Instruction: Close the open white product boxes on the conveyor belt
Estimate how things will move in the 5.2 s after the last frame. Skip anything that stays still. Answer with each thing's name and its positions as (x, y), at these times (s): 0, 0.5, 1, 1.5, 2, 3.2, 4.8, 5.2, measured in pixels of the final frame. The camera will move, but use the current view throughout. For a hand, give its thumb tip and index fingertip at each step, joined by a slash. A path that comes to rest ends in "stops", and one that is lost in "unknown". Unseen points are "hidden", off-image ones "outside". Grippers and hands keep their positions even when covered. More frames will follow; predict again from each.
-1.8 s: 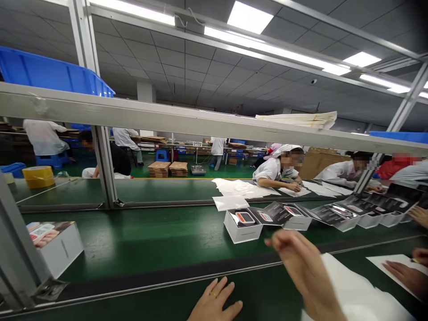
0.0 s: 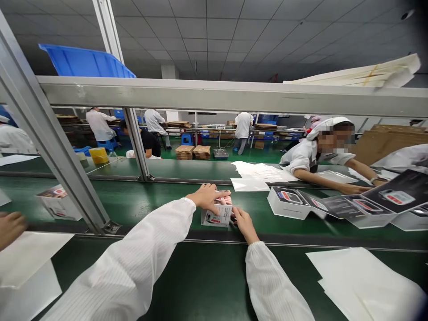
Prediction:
white product box: (217, 210) (58, 205) stops
white product box: (289, 202) (277, 204) (265, 206) (251, 207) (236, 211) (158, 205) stops
white product box: (366, 212) (366, 212) (366, 212) (366, 212) (366, 212) (366, 212) hidden (253, 207)
left hand: (222, 216)/(230, 193) (225, 237)/(237, 220) (245, 233)/(258, 220) (239, 218)/(241, 193) (233, 219)/(246, 191) (247, 287)/(260, 268) (251, 270)/(256, 258) (255, 220)/(261, 199)

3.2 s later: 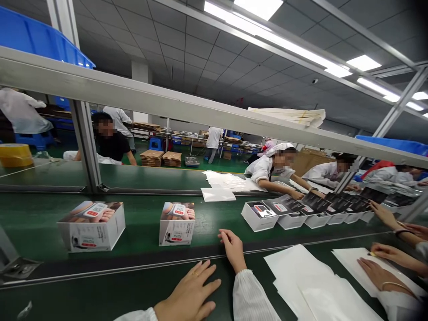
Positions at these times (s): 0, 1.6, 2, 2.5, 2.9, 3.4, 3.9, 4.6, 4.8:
white product box: (259, 215) hidden (223, 220) (218, 220) (197, 224) (183, 226) (145, 220) stops
white product box: (290, 215) (290, 215) (290, 215) (290, 215) (290, 215) (242, 216) (229, 218) (209, 227) (203, 226)
left hand: (211, 309)/(225, 284) (217, 288)/(222, 273) (222, 231)/(227, 210) (201, 238)/(215, 212) (197, 233)/(210, 206) (190, 233)/(201, 203) (221, 230)/(224, 205) (211, 233)/(219, 205) (205, 232)/(213, 205)

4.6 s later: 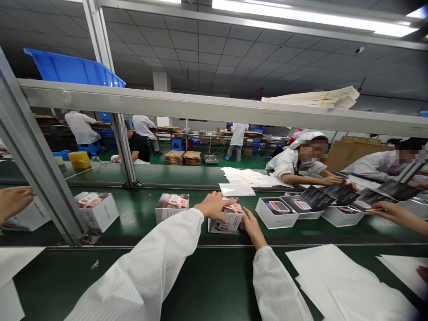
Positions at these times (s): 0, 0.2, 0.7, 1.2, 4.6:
white product box: (225, 217) (220, 217) (205, 214) (86, 212) (86, 212)
white product box: (276, 212) (276, 212) (276, 212) hidden (123, 212)
white product box: (305, 207) (305, 207) (305, 207) (305, 207) (223, 217)
left hand: (228, 224)/(236, 198) (222, 222)/(230, 198) (208, 221)/(216, 195) (212, 217)/(219, 194) (237, 204)/(235, 196)

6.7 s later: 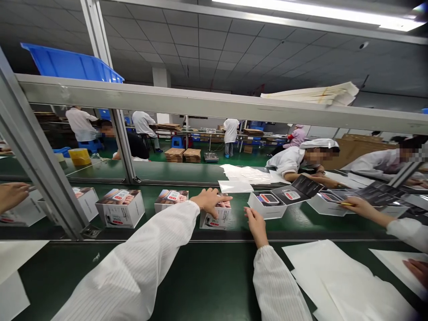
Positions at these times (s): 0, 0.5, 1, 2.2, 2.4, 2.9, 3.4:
white product box: (215, 212) (198, 207) (198, 207) (198, 207) (157, 208) (136, 199) (136, 199)
white product box: (270, 204) (270, 204) (270, 204) (217, 198) (214, 201) (207, 199) (198, 210)
left hand: (218, 221)/(231, 197) (234, 261)/(246, 247) (223, 235)/(229, 228) (185, 224)/(172, 213) (166, 220)/(149, 212) (204, 219)/(201, 201) (201, 220)/(212, 198)
right hand: (248, 209)/(244, 208) (269, 217)/(265, 216) (269, 218)/(266, 217) (242, 203)/(246, 198) (239, 202)/(241, 197) (225, 202)/(224, 200) (213, 201)/(211, 204)

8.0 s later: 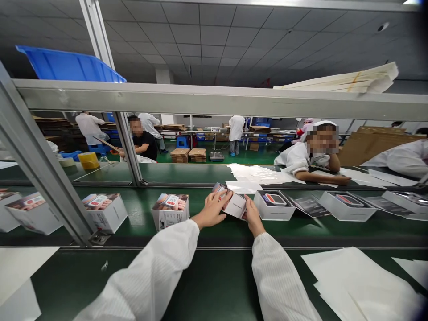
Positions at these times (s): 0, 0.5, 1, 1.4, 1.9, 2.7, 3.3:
white product box: (231, 203) (210, 217) (205, 214) stops
white product box: (274, 205) (274, 205) (258, 205) (250, 205) (236, 208) (219, 214) (157, 215)
left hand: (224, 216)/(231, 193) (216, 222)/(226, 199) (226, 217)/(233, 193) (242, 238)/(245, 214) (235, 215)/(243, 198) (221, 223)/(231, 198) (218, 227)/(228, 203)

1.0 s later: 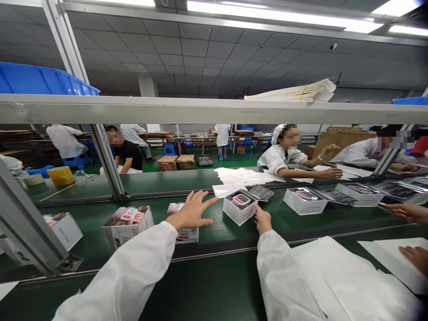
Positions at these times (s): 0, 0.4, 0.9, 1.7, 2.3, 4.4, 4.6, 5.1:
white product box: (239, 207) (233, 208) (217, 212) (203, 221) (138, 229) stops
white product box: (304, 200) (304, 200) (304, 200) (304, 200) (304, 200) (231, 215) (201, 219) (194, 218)
left hand: (211, 223)/(217, 198) (228, 242)/(230, 217) (220, 219)/(225, 202) (207, 230)/(216, 203) (204, 234)/(213, 208) (220, 266)/(228, 246) (214, 234)/(219, 214) (207, 238)/(209, 208)

